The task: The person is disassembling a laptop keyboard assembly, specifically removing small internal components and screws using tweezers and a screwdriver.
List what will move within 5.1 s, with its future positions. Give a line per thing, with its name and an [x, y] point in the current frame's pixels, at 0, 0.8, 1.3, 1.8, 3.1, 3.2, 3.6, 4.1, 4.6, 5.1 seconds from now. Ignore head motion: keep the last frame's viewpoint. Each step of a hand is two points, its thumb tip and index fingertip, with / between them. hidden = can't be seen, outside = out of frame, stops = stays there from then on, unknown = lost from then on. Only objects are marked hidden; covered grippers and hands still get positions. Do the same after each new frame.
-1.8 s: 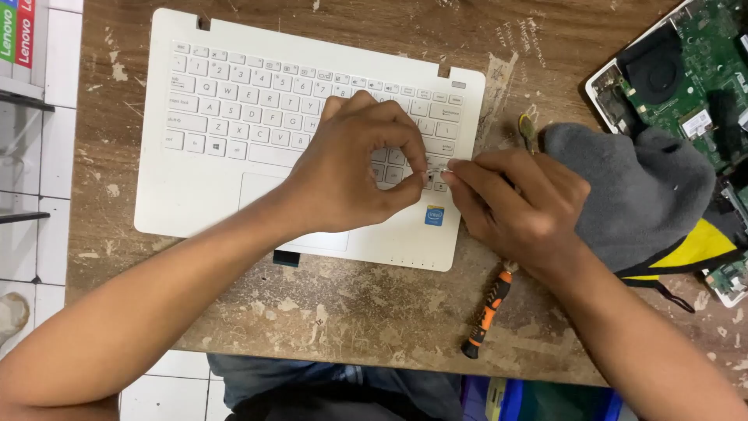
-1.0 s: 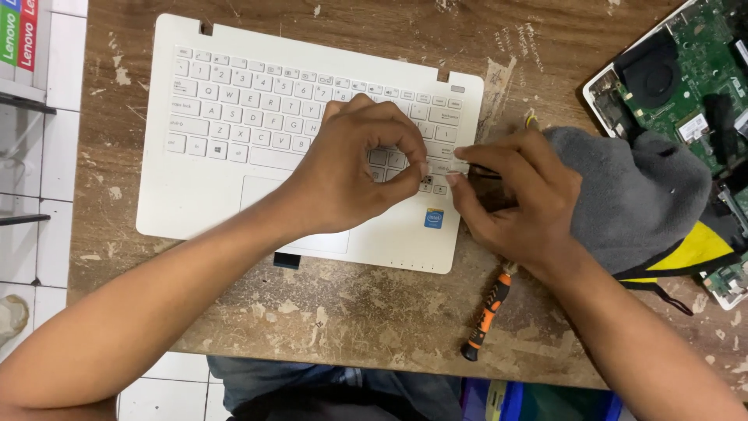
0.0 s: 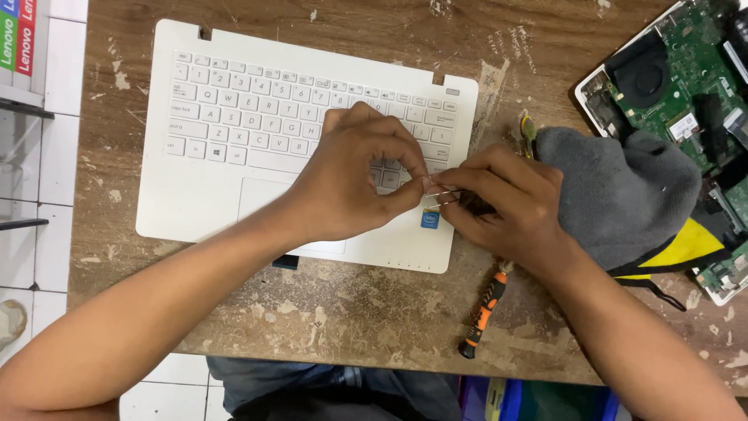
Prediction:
black curved-tip tweezers: [467, 200] [468, 197] [471, 195] [484, 179] [492, 182] [492, 182] [490, 185] [497, 186] [491, 211] [493, 211]
tiny translucent key hinge clip: [427, 182] [426, 181] [429, 182] [425, 181] [442, 184] [444, 184] [446, 190] [446, 186] [453, 184] [453, 186]
left hand: [427, 186]/[421, 189] [423, 182]/[422, 188] [426, 180]/[425, 183] [426, 182]/[420, 185] [443, 192]/[440, 181] [443, 192]/[440, 184] [440, 187]/[440, 185] [443, 185]/[436, 180] [441, 188]/[441, 171] [443, 185]/[440, 172]
right hand: [442, 178]/[442, 177] [442, 183]/[445, 177] [441, 182]/[445, 175] [458, 178]/[461, 163] [447, 182]/[453, 182] [446, 183]/[450, 180] [447, 190]/[446, 191] [446, 189]/[451, 185] [456, 188]/[467, 183] [456, 189]/[467, 183]

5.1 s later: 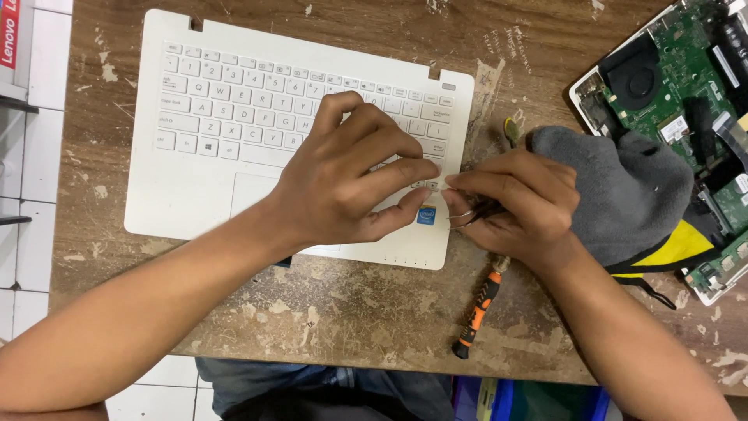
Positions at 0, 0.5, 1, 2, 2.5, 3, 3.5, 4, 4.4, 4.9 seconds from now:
black curved-tip tweezers: [483, 209] [480, 210] [466, 194] [461, 190] [458, 177] [473, 169] [468, 187] [462, 186] [435, 178] [432, 181]
tiny translucent key hinge clip: [443, 184] [443, 185] [418, 174] stops
left hand: [432, 183]/[430, 169] [437, 182]/[432, 179] [413, 179]/[411, 182] [407, 176]/[410, 159] [411, 180]/[403, 171] [411, 178]/[406, 171] [414, 174]/[407, 174] stops
right hand: [446, 187]/[457, 182] [443, 188]/[452, 182] [437, 172]/[443, 172] [434, 175]/[434, 171] [426, 176]/[420, 171] [460, 174]/[451, 156] [451, 169]/[443, 170] [449, 170]/[443, 173] [448, 173]/[445, 178] [446, 172]/[443, 180]

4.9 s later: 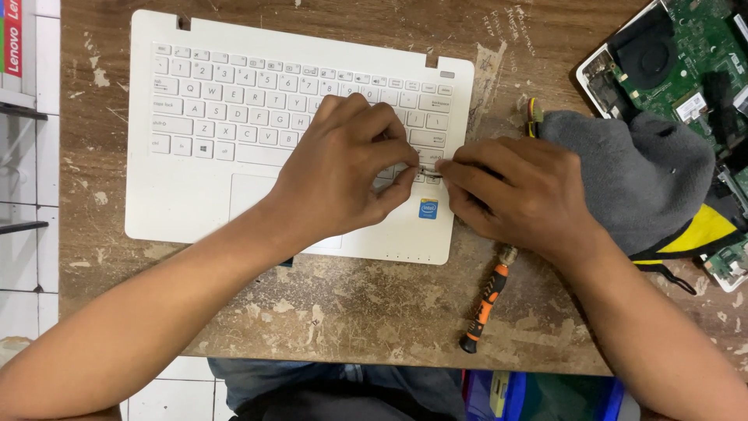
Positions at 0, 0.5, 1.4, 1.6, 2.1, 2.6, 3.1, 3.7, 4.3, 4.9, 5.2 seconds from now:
left hand: [416, 166]/[410, 169] [404, 168]/[406, 166] [407, 171]/[403, 172] [404, 170]/[399, 173] [406, 176]/[404, 178] [400, 175]/[405, 172] [406, 175]/[406, 174] stops

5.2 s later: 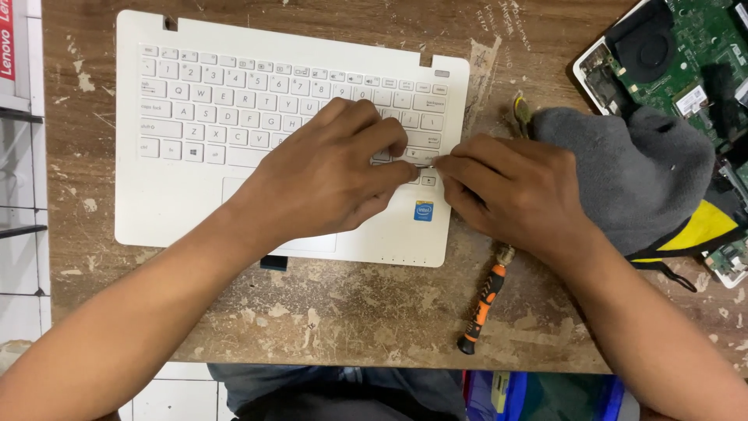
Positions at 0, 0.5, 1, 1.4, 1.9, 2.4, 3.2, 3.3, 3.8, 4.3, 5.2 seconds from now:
black curved-tip tweezers: [429, 165] [430, 164] [471, 177] [471, 180] stops
left hand: [401, 174]/[407, 174] [391, 177]/[407, 174] [386, 206]/[413, 176] [392, 207]/[413, 175] [397, 206]/[413, 179] [400, 205]/[407, 177] [398, 205]/[405, 169] [398, 204]/[408, 169] [392, 201]/[404, 170] [389, 193]/[407, 169] [404, 201]/[407, 165]

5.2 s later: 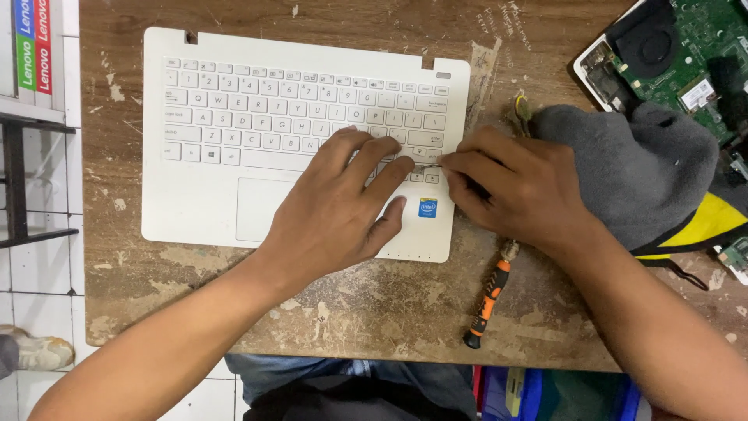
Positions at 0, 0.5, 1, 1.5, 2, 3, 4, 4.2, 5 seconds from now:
black curved-tip tweezers: [467, 179] [472, 171] [476, 165] [484, 140] [471, 156] [440, 123] [442, 132] [443, 132] [451, 127]
left hand: [405, 197]/[407, 162] [398, 194]/[409, 168] [408, 151]/[421, 138] [419, 139]/[407, 144] [421, 143]/[409, 145] [416, 149]/[406, 146] [422, 163]/[422, 157] [421, 162]/[422, 158] [420, 157]/[423, 151]
right hand: [450, 161]/[451, 164] [453, 152]/[451, 152] [458, 148]/[452, 141] [468, 122]/[468, 120] [445, 134]/[443, 131] [423, 161]/[428, 153] [433, 165]/[429, 154] [432, 164]/[428, 154] [438, 161]/[436, 150]

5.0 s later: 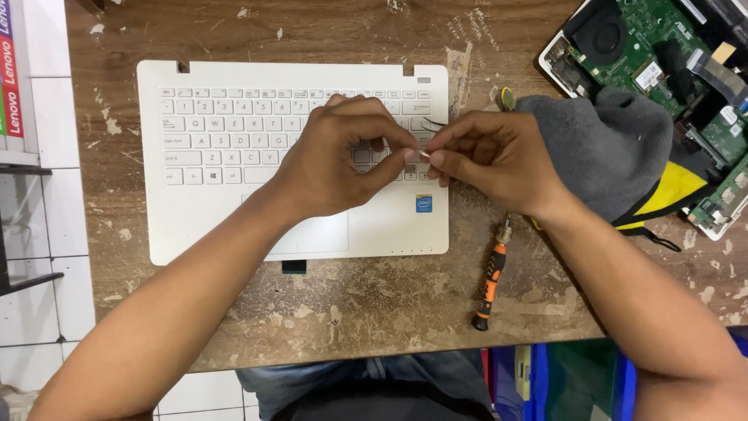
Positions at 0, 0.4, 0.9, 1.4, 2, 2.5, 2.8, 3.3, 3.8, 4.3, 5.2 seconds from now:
black curved-tip tweezers: [439, 125] [439, 125] [440, 125] [451, 121] [447, 121] [451, 120] [449, 118] [464, 104] [474, 108] [463, 99] [466, 95]
small white keycap: [424, 153] [423, 157] [420, 157] [412, 164] stops
left hand: [415, 156]/[418, 150] [418, 164]/[416, 157] [416, 163]/[411, 159] [391, 154]/[398, 152] [392, 152]/[397, 150] [396, 165]/[399, 161] [393, 159]/[399, 158] [395, 175]/[399, 172] [386, 172]/[396, 167] [387, 179]/[408, 165] [394, 188]/[411, 169]
right hand: [431, 158]/[428, 148] [431, 162]/[424, 151] [427, 163]/[424, 155] [420, 166]/[417, 163] [421, 163]/[419, 166] [428, 163]/[417, 167] [424, 166]/[422, 169] [439, 152]/[424, 165] [437, 149]/[422, 168] [442, 149]/[427, 156] [425, 160]/[428, 165]

